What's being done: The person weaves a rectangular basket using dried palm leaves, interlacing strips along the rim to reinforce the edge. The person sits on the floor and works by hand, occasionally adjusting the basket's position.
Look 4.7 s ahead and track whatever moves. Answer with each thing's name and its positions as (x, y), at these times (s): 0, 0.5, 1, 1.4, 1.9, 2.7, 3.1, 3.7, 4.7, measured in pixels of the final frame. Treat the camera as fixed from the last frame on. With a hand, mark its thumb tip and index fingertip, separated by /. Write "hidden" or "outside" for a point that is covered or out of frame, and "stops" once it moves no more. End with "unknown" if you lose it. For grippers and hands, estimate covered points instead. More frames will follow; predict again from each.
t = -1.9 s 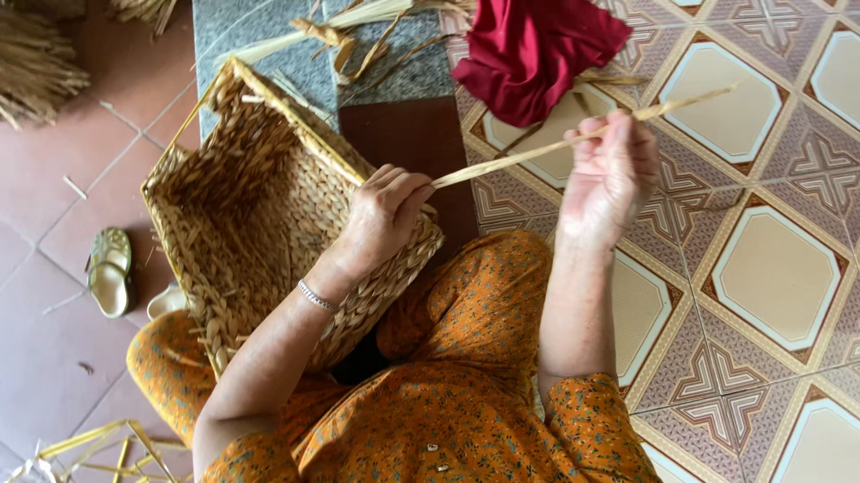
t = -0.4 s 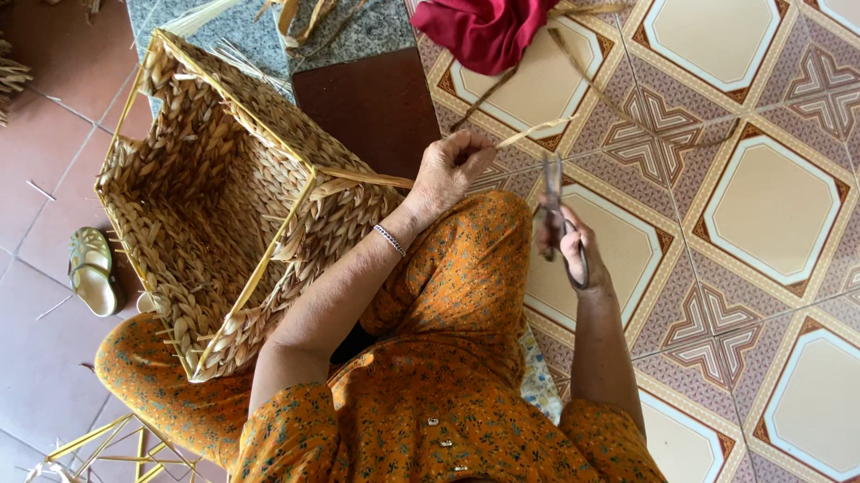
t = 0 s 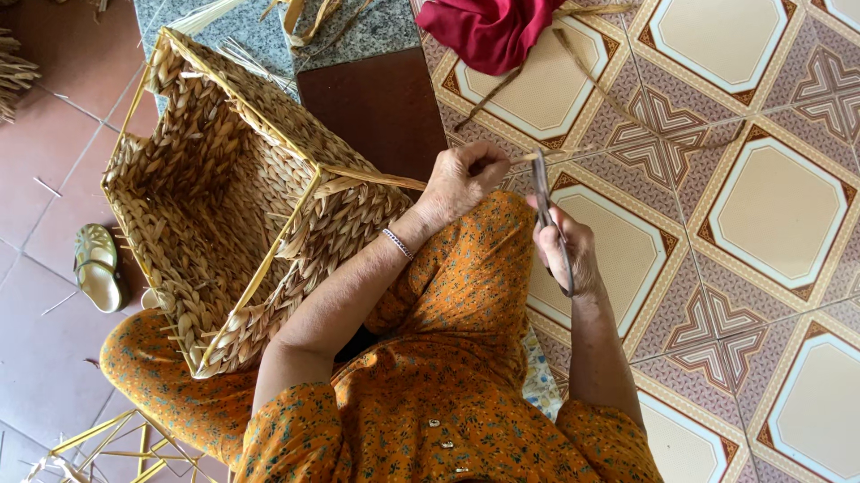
woven rectangular basket: (242, 201) (242, 201) (245, 211) (259, 206) (255, 209) (259, 210) (257, 209) stops
dried palm leaf strip: (423, 185) (426, 188) (164, 158) (222, 151) (283, 75) (301, 75) (274, 89) (371, 207) (412, 257)
black metal scissors: (552, 225) (562, 229) (527, 257) stops
left hand: (508, 165)/(507, 162) (518, 196)/(519, 189) (31, 133)/(33, 139) (183, 161)/(174, 178) (287, 157)/(281, 151) (349, 175)/(331, 158) (328, 175)/(331, 169) (322, 179)/(325, 167) (332, 192)/(325, 187)
right hand: (542, 224)/(528, 193) (552, 210)/(562, 202) (523, 185)/(536, 174) (361, 179)/(361, 164) (352, 181)/(369, 164) (356, 184)/(372, 171) (347, 186)/(351, 177) (433, 244)/(436, 247) (379, 210)/(391, 232)

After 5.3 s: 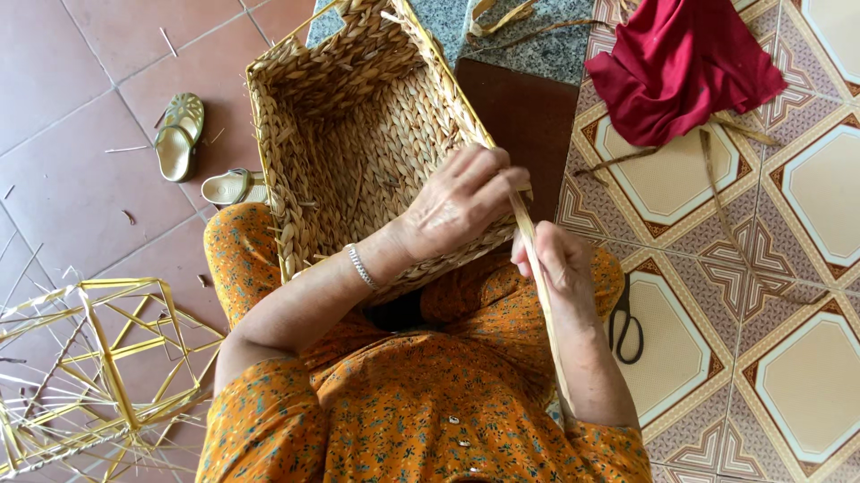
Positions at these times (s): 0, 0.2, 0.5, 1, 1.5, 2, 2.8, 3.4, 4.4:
dried palm leaf strip: (540, 275) (432, 74) (435, 88) (421, 93) (468, 140) (477, 136) (492, 247) (486, 261) (416, 127)
left hand: (500, 191)/(511, 176) (467, 123)/(476, 118) (423, 54)/(407, 23) (416, 68)/(426, 85) (481, 166)/(488, 151) (484, 160)/(491, 145) (480, 188)/(484, 168) (474, 187)/(470, 179) (425, 131)/(419, 109)
right hand: (551, 235)/(535, 261) (532, 191)/(530, 192) (494, 175)/(512, 165) (497, 182)/(517, 166) (495, 185)/(522, 178) (491, 182)/(507, 176) (498, 302)/(499, 305) (486, 229)/(487, 244) (487, 187)/(514, 163)

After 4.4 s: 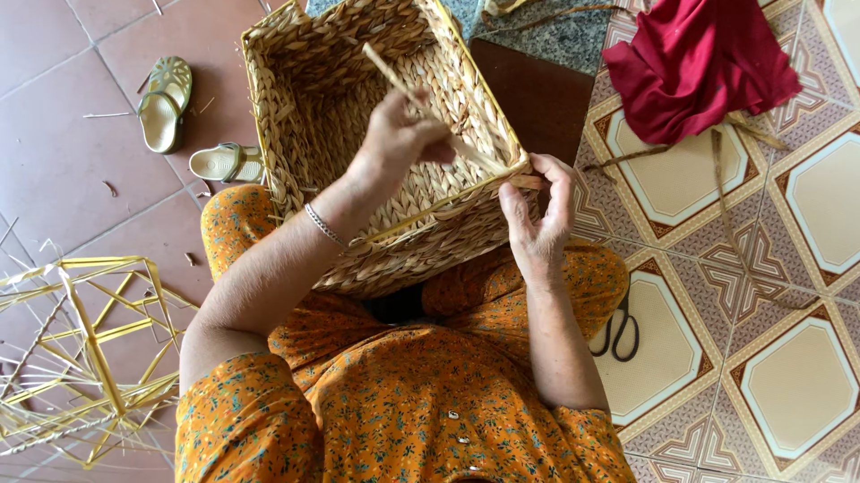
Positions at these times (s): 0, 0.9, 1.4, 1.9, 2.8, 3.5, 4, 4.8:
dried palm leaf strip: (430, 115) (461, 138) (470, 135) (479, 134) (484, 245) (496, 269) (460, 152) (453, 123)
left hand: (440, 120)/(433, 95) (465, 132)/(475, 141) (484, 184)/(493, 163) (489, 177)/(498, 151) (487, 182)/(497, 171) (476, 206)/(481, 185) (482, 172)/(473, 186) (445, 112)/(450, 89)
right hand: (504, 185)/(533, 161) (496, 188)/(533, 162) (493, 195)/(530, 164) (485, 189)/(508, 187) (479, 300)/(483, 295) (494, 246)/(492, 266) (523, 210)/(522, 218) (489, 193)/(532, 154)

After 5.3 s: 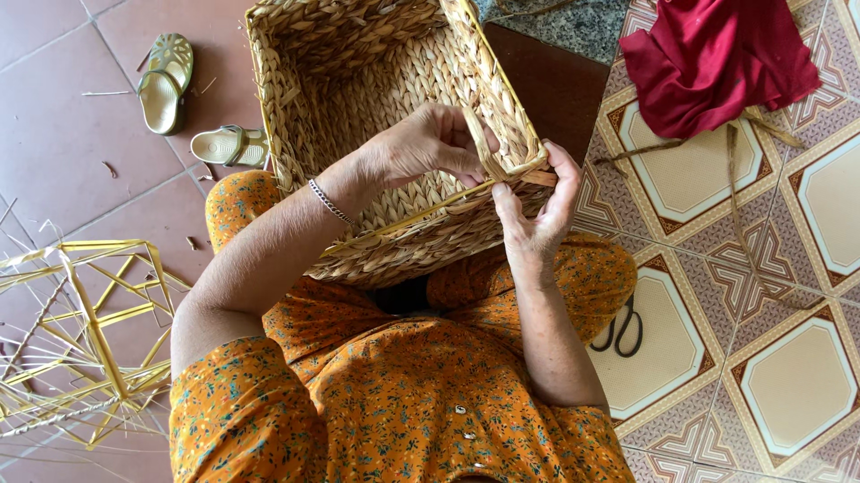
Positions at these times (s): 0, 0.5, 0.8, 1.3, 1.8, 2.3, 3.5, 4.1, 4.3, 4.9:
woven rectangular basket: (390, 134) (391, 135) (395, 133) (395, 134) (393, 134) (393, 139) (406, 132) stops
dried palm leaf strip: (476, 134) (491, 135) (499, 136) (490, 158) (489, 229) (484, 238) (462, 90) (483, 118) (483, 120) (493, 129)
left hand: (481, 159)/(492, 147) (495, 174)/(506, 153) (500, 168)/(507, 153) (491, 169)/(497, 164) (483, 183)/(500, 176) (477, 197)/(490, 169) (490, 107)/(503, 112) (471, 123)/(475, 95) (471, 117)/(464, 118) (486, 140)/(485, 137)
right hand: (498, 186)/(546, 149) (499, 188)/(547, 149) (497, 188)/(558, 159) (496, 203)/(507, 217) (491, 273)/(493, 270) (483, 222)/(481, 240) (557, 151)/(580, 110) (512, 174)/(589, 126) stops

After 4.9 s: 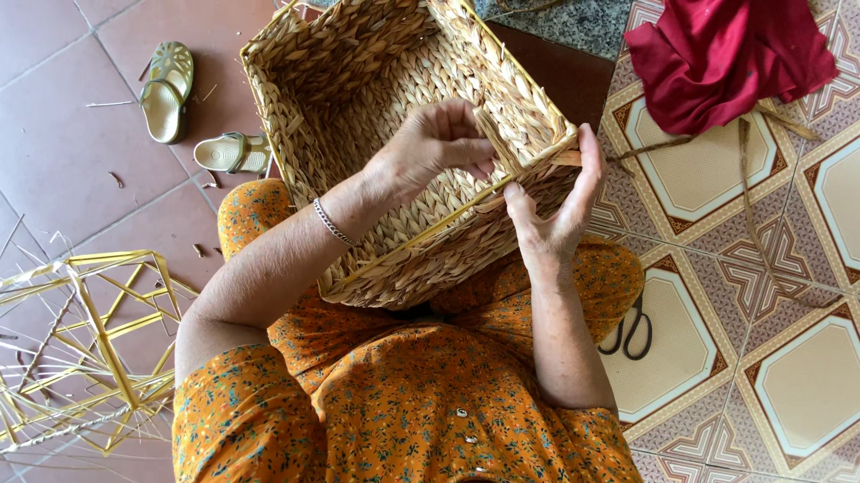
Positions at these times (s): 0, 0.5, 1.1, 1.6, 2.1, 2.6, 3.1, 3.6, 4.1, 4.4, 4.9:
dried palm leaf strip: (493, 137) (506, 139) (506, 148) (508, 234) (500, 247) (496, 231) (489, 174) (477, 150) (475, 150) (479, 150) (482, 162)
left hand: (486, 148)/(485, 145) (503, 173)/(505, 158) (501, 158)/(505, 148) (497, 171)/(510, 158) (504, 193)/(500, 175) (509, 187)/(489, 178) (486, 169)/(486, 179) (467, 120)/(463, 79) (461, 137)/(450, 129) (461, 127)/(456, 126) (483, 167)/(494, 154)
right hand: (514, 187)/(588, 137) (506, 188)/(596, 138) (521, 187)/(530, 199) (510, 280)/(517, 290) (562, 218)/(498, 250) (489, 237)/(491, 254) (509, 216)/(507, 223) (502, 204)/(505, 188) (497, 206)/(499, 190) (503, 202)/(494, 189) (508, 205)/(506, 191)

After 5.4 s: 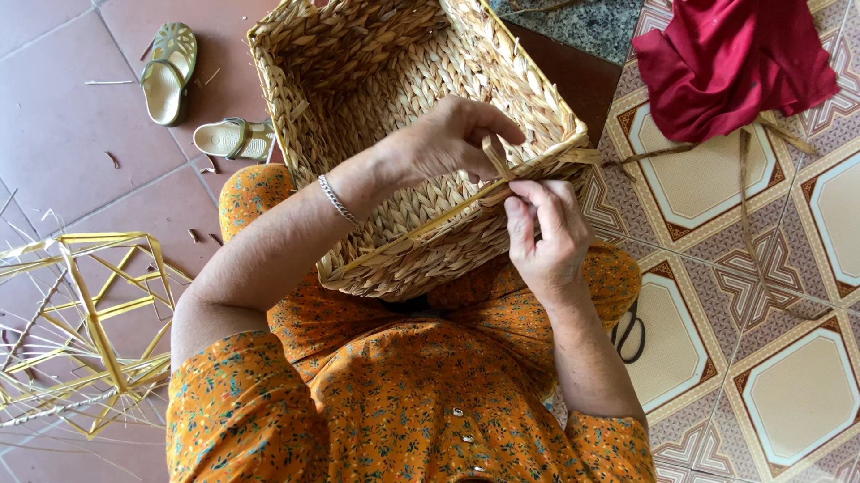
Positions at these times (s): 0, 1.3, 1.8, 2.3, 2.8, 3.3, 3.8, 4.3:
dried palm leaf strip: (496, 158) (510, 221) (503, 211) (480, 167) (484, 161) (488, 157) (490, 169) (494, 177)
left hand: (498, 168)/(518, 144) (499, 196)/(503, 173) (498, 189)/(492, 174) (484, 161)/(490, 171) (470, 145)/(476, 122) (479, 150)/(488, 158) (491, 175)/(501, 157) (489, 172)/(504, 148)
right hand: (510, 194)/(518, 183) (562, 229)/(516, 244) (498, 232)/(503, 256) (506, 204)/(511, 207) (509, 202)/(501, 189) (508, 207)/(499, 191) (501, 215)/(507, 195) (500, 193)/(510, 201)

